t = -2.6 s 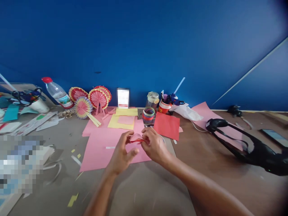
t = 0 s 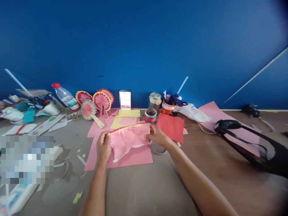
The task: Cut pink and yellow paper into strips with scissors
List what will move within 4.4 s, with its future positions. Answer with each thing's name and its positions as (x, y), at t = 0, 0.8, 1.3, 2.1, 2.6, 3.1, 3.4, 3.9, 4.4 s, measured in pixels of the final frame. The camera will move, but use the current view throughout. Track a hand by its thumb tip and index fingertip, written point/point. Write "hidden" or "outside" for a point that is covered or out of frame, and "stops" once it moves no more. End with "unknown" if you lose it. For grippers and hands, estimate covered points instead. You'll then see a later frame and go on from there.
creased pink paper with red and yellow edge: (130, 140) (130, 136) (144, 111) (131, 122) (126, 130) (125, 129) (125, 130) (118, 135) (122, 126)
left hand: (109, 134)/(111, 134) (109, 133)/(110, 135) (110, 133)/(114, 135) (115, 134)/(118, 134) (106, 132)/(110, 130) (106, 132)/(111, 129) (106, 133)/(107, 134) (101, 134)/(101, 135) (107, 132)/(107, 127)
right hand: (145, 136)/(144, 127) (150, 128)/(151, 130) (158, 120)/(160, 122) (153, 123)/(154, 125) (146, 135)/(147, 136) (143, 131)/(145, 135) (142, 131)/(145, 135) (153, 119)/(156, 115) (147, 114)/(152, 106)

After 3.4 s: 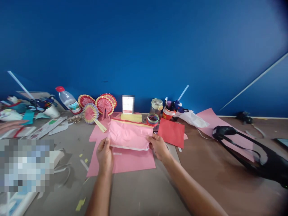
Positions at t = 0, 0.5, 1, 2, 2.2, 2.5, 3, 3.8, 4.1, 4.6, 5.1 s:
creased pink paper with red and yellow edge: (130, 135) (123, 139) (128, 131) (150, 126) (149, 127) (151, 130) stops
large pink paper sheet: (123, 156) (123, 156) (123, 156) (123, 156) (123, 156) (123, 156) (123, 156) (122, 164) (130, 172) (127, 187) (140, 181)
small jar with colorful bands: (153, 122) (153, 122) (152, 119) (160, 111) (155, 118) (153, 120) stops
left hand: (110, 138)/(110, 138) (105, 138)/(105, 139) (111, 137)/(110, 131) (138, 124)/(138, 125) (142, 125)/(138, 121) (135, 129)/(134, 123) (118, 173)/(121, 166) (110, 190)/(121, 181) (110, 197)/(122, 191) (104, 176)/(104, 181) (105, 188)/(122, 177)
right hand: (145, 136)/(148, 139) (156, 125)/(158, 120) (150, 119)/(154, 111) (160, 112)/(164, 100) (153, 120)/(155, 110) (154, 123)/(157, 111) (137, 173)/(135, 159) (149, 183)/(147, 184) (155, 173)/(147, 166) (153, 161)/(142, 154) (158, 171)/(152, 172)

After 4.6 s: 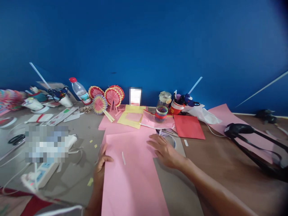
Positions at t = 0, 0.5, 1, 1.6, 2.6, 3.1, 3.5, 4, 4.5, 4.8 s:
large pink paper sheet: (133, 171) (145, 168) (147, 166) (147, 166) (147, 162) (147, 161) (145, 160) (143, 162) (142, 152) (143, 145)
small white paper strip: (123, 158) (123, 158) (136, 147) hidden hidden (166, 140) stops
left hand: (112, 160)/(112, 164) (112, 171)/(128, 163) (122, 161)/(130, 158) (122, 160)/(130, 158) (124, 161)/(129, 157) (123, 160)/(129, 156) (122, 161)/(129, 157) (123, 159)/(129, 152) (113, 156)/(116, 145) (123, 167)/(126, 160)
right hand: (158, 151)/(147, 144) (163, 161)/(157, 161) (136, 152)/(137, 147) (175, 127)/(175, 121) (168, 135)/(171, 126) (160, 151)/(154, 145) (174, 157)/(164, 159) (172, 164)/(160, 160) (156, 194)/(148, 164) (153, 184)/(147, 158)

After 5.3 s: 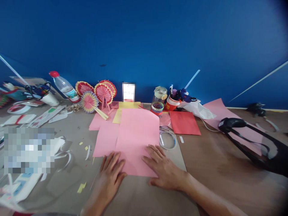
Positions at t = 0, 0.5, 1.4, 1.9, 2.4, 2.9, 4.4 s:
left hand: (123, 170)/(125, 161) (122, 178)/(125, 168) (129, 175)/(132, 171) (131, 175)/(133, 174) (127, 177)/(131, 176) (126, 178)/(129, 178) (122, 174)/(123, 179)
right hand: (149, 184)/(142, 157) (148, 178)/(143, 164) (148, 173)/(143, 164) (147, 177)/(148, 176) (152, 178)/(152, 179) (154, 176)/(153, 180) (153, 171)/(153, 173)

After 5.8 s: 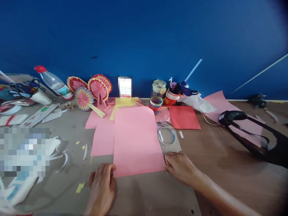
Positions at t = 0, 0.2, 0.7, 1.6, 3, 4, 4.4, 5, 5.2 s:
left hand: (108, 176)/(114, 170) (104, 177)/(111, 170) (132, 184)/(140, 177) (132, 183)/(140, 175) (127, 176)/(134, 175) (120, 170)/(122, 170) (114, 173)/(119, 169) (110, 175)/(115, 166) (114, 176)/(118, 165)
right hand: (168, 164)/(169, 167) (168, 163)/(169, 167) (168, 164)/(169, 168) (150, 182)/(145, 175) (157, 171)/(158, 171) (161, 160)/(163, 158) (163, 161)/(165, 158) (170, 159)/(169, 159) (173, 156)/(169, 157)

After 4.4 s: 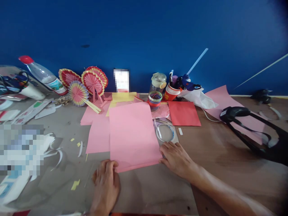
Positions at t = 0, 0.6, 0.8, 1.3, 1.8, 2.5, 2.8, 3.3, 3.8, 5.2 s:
left hand: (110, 170)/(116, 166) (106, 172)/(112, 163) (110, 174)/(115, 163) (127, 182)/(135, 170) (127, 181)/(135, 171) (127, 181)/(136, 171) (127, 183)/(134, 171) (127, 183)/(131, 170) (127, 183)/(131, 170) (126, 174)/(130, 171)
right hand: (161, 158)/(162, 155) (168, 157)/(167, 156) (171, 154)/(167, 155) (145, 179)/(137, 171) (137, 167)/(140, 169) (142, 179)/(135, 171) (150, 180)/(139, 172) (151, 165)/(148, 167) (148, 162)/(152, 165) (150, 168)/(151, 168)

